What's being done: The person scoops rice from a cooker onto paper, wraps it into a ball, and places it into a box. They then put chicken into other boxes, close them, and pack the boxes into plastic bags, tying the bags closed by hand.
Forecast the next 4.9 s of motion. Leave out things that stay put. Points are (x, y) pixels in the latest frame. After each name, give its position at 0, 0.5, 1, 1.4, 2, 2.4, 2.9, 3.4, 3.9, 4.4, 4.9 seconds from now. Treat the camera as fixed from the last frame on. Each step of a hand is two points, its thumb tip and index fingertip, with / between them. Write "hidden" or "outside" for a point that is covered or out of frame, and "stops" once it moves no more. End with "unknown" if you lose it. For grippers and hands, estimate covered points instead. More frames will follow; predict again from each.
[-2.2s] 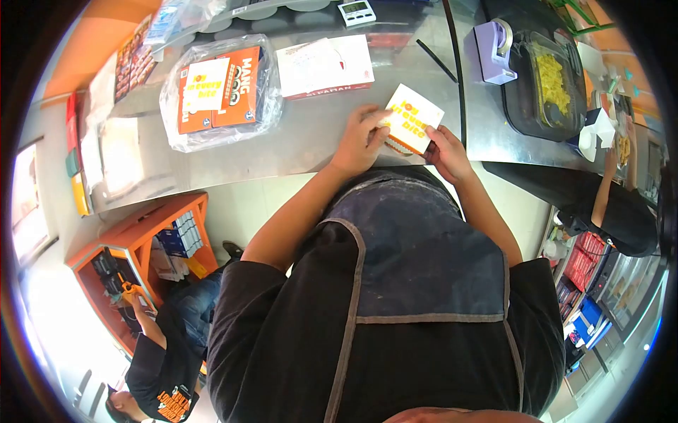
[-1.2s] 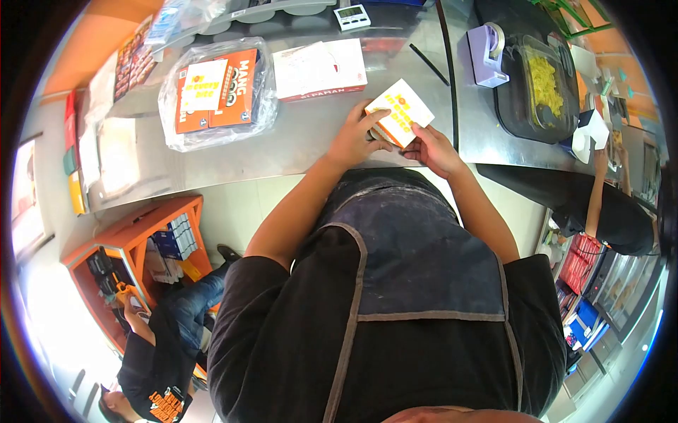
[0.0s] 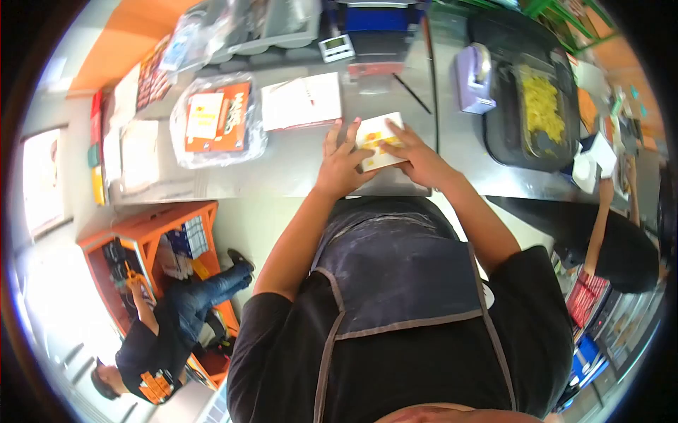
small white box with yellow lettering: (381, 142) (390, 140) (389, 136) (386, 128) (386, 127) (390, 133) stops
clear plastic carrier bag: hidden hidden hidden hidden hidden hidden hidden (108, 166) (97, 178) (86, 195) (177, 250)
left hand: (373, 166)/(375, 144) (389, 163)/(394, 134) (392, 158)/(393, 127) (387, 147)/(384, 116) (385, 156)/(384, 119) (320, 170)/(325, 146) (118, 179)/(114, 177) (115, 176)/(115, 175) (98, 186)/(98, 185) (68, 212)/(70, 207) (146, 259)/(146, 255)
right hand: (396, 160)/(383, 136) (485, 85)/(485, 92) (483, 106)/(479, 109) (437, 130)/(434, 132) (400, 144)/(404, 139) (413, 150)/(420, 143) (128, 178)/(128, 175) (119, 168)/(114, 161) (107, 184)/(99, 175) (95, 178)/(91, 163) (185, 238)/(186, 225)

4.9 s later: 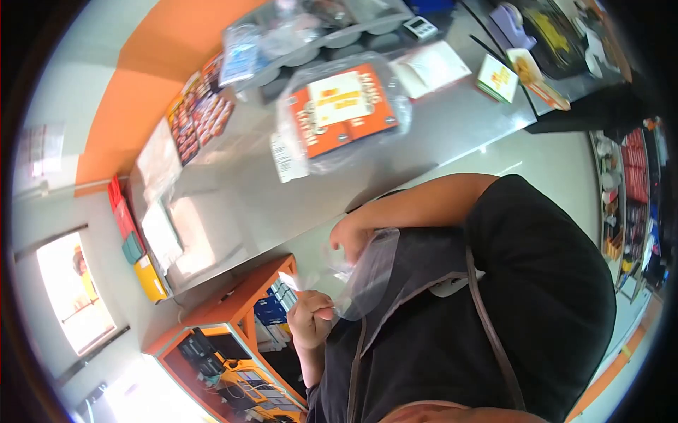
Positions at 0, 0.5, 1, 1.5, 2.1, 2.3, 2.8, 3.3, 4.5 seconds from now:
clear plastic carrier bag: (355, 275) (456, 154) (487, 200) (460, 165) (473, 167) (485, 153) (491, 143) (486, 123) (508, 124)
left hand: (330, 301)/(321, 299) (442, 204)/(439, 189) (484, 210)/(472, 184) (453, 177)/(448, 169) (455, 183)/(449, 188) (473, 173)/(468, 182) (475, 166)/(466, 173) (464, 153)/(459, 148) (495, 139)/(487, 133)
right hand: (347, 262)/(331, 254) (473, 181)/(457, 169) (488, 173)/(482, 156) (470, 143)/(473, 153) (476, 144)/(471, 140) (485, 129)/(479, 127) (498, 118)/(494, 110) (500, 158)/(489, 136) (511, 133)/(504, 126)

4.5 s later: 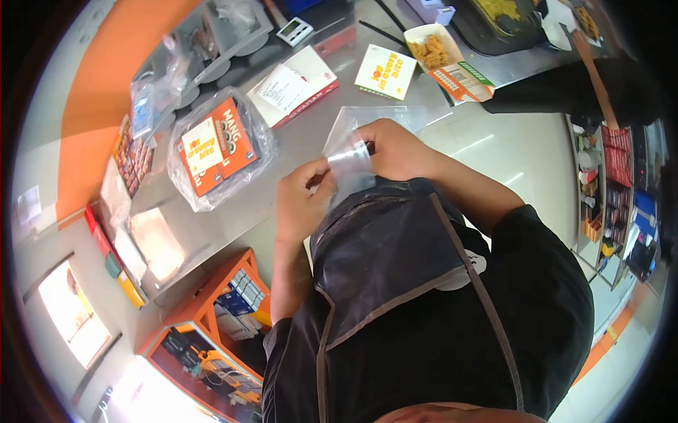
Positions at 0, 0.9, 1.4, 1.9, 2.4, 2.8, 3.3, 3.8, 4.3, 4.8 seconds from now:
clear plastic carrier bag: (355, 148) (336, 160) (325, 158) (338, 175) (327, 195) (324, 172) (336, 149) (319, 149) (311, 153) (295, 181)
left hand: (331, 173)/(325, 165) (300, 178)/(294, 174) (281, 189)/(277, 181) (324, 197)/(317, 186) (328, 194)/(316, 185) (267, 190)/(238, 190) (344, 193)/(335, 180) (342, 182)/(321, 164) (310, 183)/(297, 175) (312, 217)/(319, 197)
right hand: (355, 161)/(346, 154) (367, 142)/(362, 129) (376, 145)/(364, 129) (332, 181)/(311, 161) (329, 175)/(321, 172) (341, 135)/(342, 132) (340, 120)/(347, 102) (349, 163)/(341, 148) (364, 112)/(354, 81) (345, 127)/(329, 85)

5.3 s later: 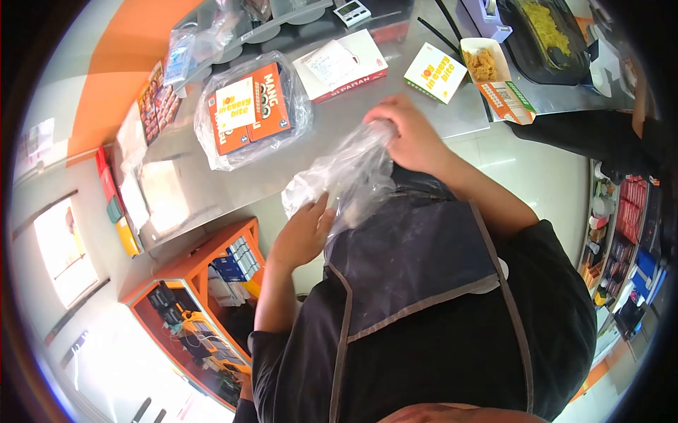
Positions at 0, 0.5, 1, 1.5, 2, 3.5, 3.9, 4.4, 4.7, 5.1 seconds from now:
small white box with yellow lettering: (435, 73) (435, 73) (435, 73) (435, 73) (435, 73) (435, 73) (435, 73) (439, 76) (438, 86) (441, 113)
clear plastic carrier bag: (341, 180) (354, 148) (349, 168) (339, 160) (358, 123) (341, 119) (345, 124) (349, 121) (350, 124) (342, 116)
white and red box with receipt: (340, 66) (340, 66) (340, 66) (331, 66) (282, 52) (348, 114) (356, 118) stops
left hand: (328, 211)/(329, 194) (352, 173)/(333, 155) (301, 167)/(297, 147) (291, 171)/(293, 164) (315, 109)/(323, 111) (301, 138)/(303, 122) (295, 140)/(296, 123) (296, 139)/(293, 119) (296, 136)/(294, 119) (297, 128)/(297, 116)
right hand: (386, 125)/(374, 114) (410, 123)/(399, 114) (382, 131)/(368, 114) (357, 78)/(303, 55) (323, 67)/(244, 30) (363, 140)/(334, 99) (437, 104)/(446, 85) (435, 111)/(447, 88) (427, 112)/(447, 79) (419, 135)/(457, 95)

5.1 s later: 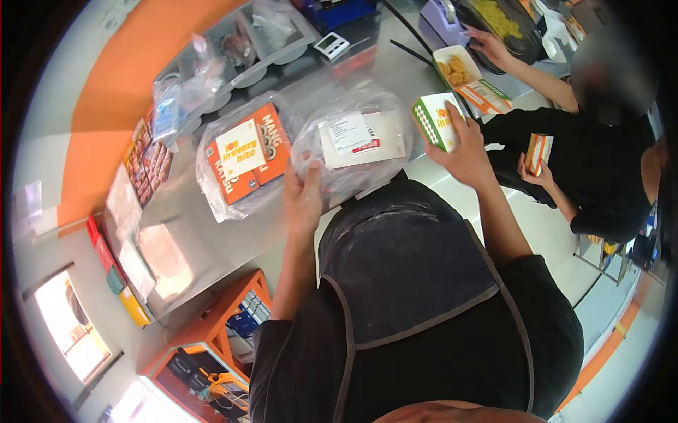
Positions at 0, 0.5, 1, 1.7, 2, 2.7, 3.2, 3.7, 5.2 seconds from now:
small white box with yellow lettering: (439, 122) (358, 137) (362, 139) (362, 139) (362, 139) (362, 139) (362, 139) (362, 139) (382, 135)
clear plastic glove: hidden hidden (203, 87) (228, 24) (310, 34) (408, 46) (327, 89) (306, 110) (332, 134)
crumpled clear plastic gloves: hidden (183, 98) (199, 91) (218, 37) (269, 44) (274, 35) (216, 59) stops
left hand: (314, 160)/(309, 150) (320, 166)/(318, 157) (313, 164)/(304, 154) (212, 39)/(206, 40) (287, 83)/(272, 61) (248, 44)/(247, 44) (310, 98)/(305, 76) (311, 112)/(292, 98) (351, 171)/(350, 144)
right hand: (425, 145)/(447, 102) (363, 172)/(361, 119) (212, 68)/(212, 57) outside/(222, 9) (330, 33)/(332, 23) (418, 66)/(419, 54) (343, 111)/(339, 111) (326, 114)/(339, 110) (372, 136)/(365, 111)

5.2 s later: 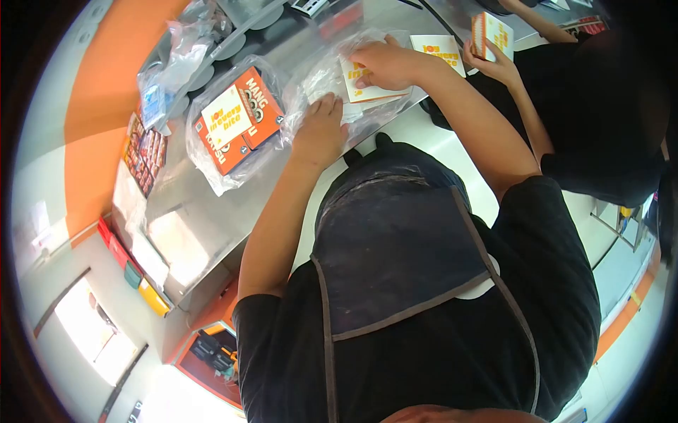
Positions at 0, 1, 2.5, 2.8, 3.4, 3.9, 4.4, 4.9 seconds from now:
clear plastic carrier bag: (347, 90) (342, 86) (343, 83) (361, 84) (347, 90) (354, 95) (343, 99) (358, 94)
left hand: (344, 120)/(339, 93) (326, 96)/(314, 68) (372, 98)/(379, 78) (374, 103)/(378, 84) (315, 117)/(294, 100) (280, 102)/(278, 91) (366, 93)/(365, 79) (391, 97)/(388, 78)
right hand: (360, 81)/(350, 56) (380, 52)/(377, 27) (411, 57)/(432, 44) (446, 71)/(449, 58) (431, 91)/(432, 64) (413, 36)/(398, 19) (393, 39)/(371, 11) (413, 84)/(416, 68)

